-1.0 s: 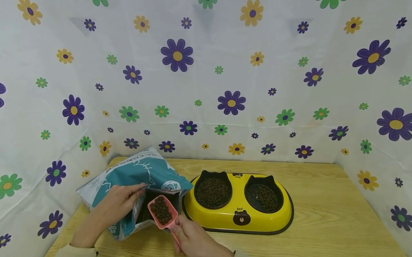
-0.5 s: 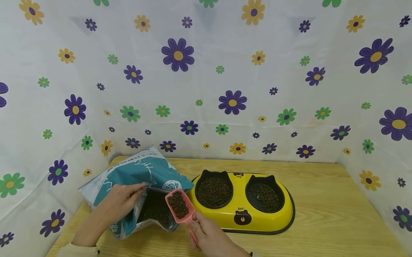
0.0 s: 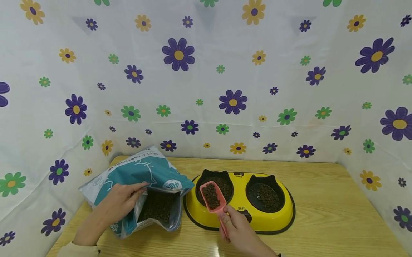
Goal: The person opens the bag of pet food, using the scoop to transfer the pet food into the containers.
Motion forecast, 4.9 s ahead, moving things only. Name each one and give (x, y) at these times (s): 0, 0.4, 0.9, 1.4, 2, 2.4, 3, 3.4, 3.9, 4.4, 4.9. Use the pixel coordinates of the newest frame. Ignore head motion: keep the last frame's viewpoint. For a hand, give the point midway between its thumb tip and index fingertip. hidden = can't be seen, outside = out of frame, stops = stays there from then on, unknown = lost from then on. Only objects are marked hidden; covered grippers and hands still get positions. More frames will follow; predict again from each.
pink plastic scoop: (214, 199) (235, 200) (263, 194) (277, 192) (273, 194) (277, 193) (282, 188) (265, 193) (232, 202) (207, 211) (183, 216)
right hand: (211, 211) (230, 210) (254, 202) (268, 201) (265, 204) (270, 205) (276, 198) (262, 201) (234, 208) (210, 215) (187, 220)

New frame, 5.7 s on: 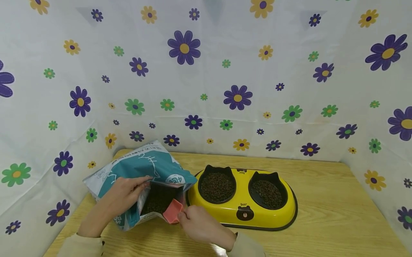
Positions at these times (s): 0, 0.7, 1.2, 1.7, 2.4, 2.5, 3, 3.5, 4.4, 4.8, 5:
pink plastic scoop: (174, 212) (170, 209) (167, 209) (167, 206) (167, 205) (167, 206) (172, 208) (215, 193) (262, 190) (271, 191) (273, 191)
right hand: (178, 214) (171, 209) (169, 212) (170, 214) (171, 216) (171, 216) (179, 219) (216, 207) (255, 200) (265, 200) (268, 200)

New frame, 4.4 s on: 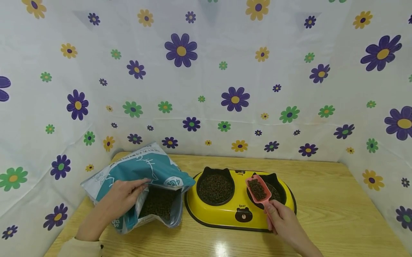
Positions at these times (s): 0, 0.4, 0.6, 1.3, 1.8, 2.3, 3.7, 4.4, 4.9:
pink plastic scoop: (260, 191) (269, 192) (271, 192) (268, 195) (280, 189) (267, 190) (185, 216) (173, 214) (169, 212)
right hand: (254, 202) (264, 201) (266, 201) (265, 205) (276, 199) (263, 198) (190, 219) (177, 215) (171, 209)

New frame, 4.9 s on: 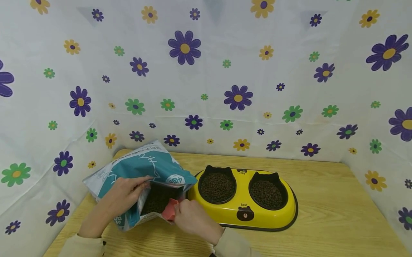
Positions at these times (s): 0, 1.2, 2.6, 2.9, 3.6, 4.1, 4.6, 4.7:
pink plastic scoop: (171, 210) (165, 206) (173, 200) (198, 197) (245, 184) (264, 187) (274, 188) (275, 189)
right hand: (173, 207) (168, 208) (182, 208) (204, 205) (246, 194) (261, 196) (271, 197) (272, 197)

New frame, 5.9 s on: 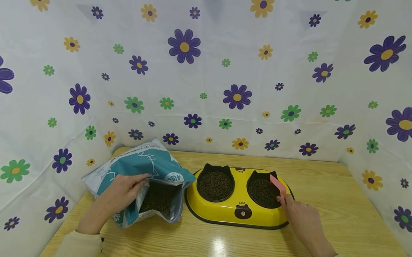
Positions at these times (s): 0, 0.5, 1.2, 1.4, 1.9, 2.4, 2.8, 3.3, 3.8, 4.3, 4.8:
pink plastic scoop: (279, 187) (280, 188) (287, 186) (276, 188) (240, 199) (212, 210) (191, 211) (177, 208) (171, 208) (167, 207) (164, 205)
right hand: (273, 199) (273, 199) (282, 199) (273, 196) (243, 205) (216, 215) (197, 214) (182, 210) (174, 206) (168, 205) (166, 206)

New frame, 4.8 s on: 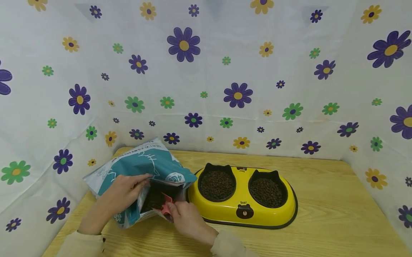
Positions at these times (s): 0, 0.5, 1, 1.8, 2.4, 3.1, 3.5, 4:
pink plastic scoop: (165, 206) (164, 201) (166, 201) (198, 196) (243, 185) (271, 185) (279, 188) (276, 190)
right hand: (167, 206) (170, 205) (173, 207) (202, 203) (243, 193) (268, 193) (275, 196) (273, 199)

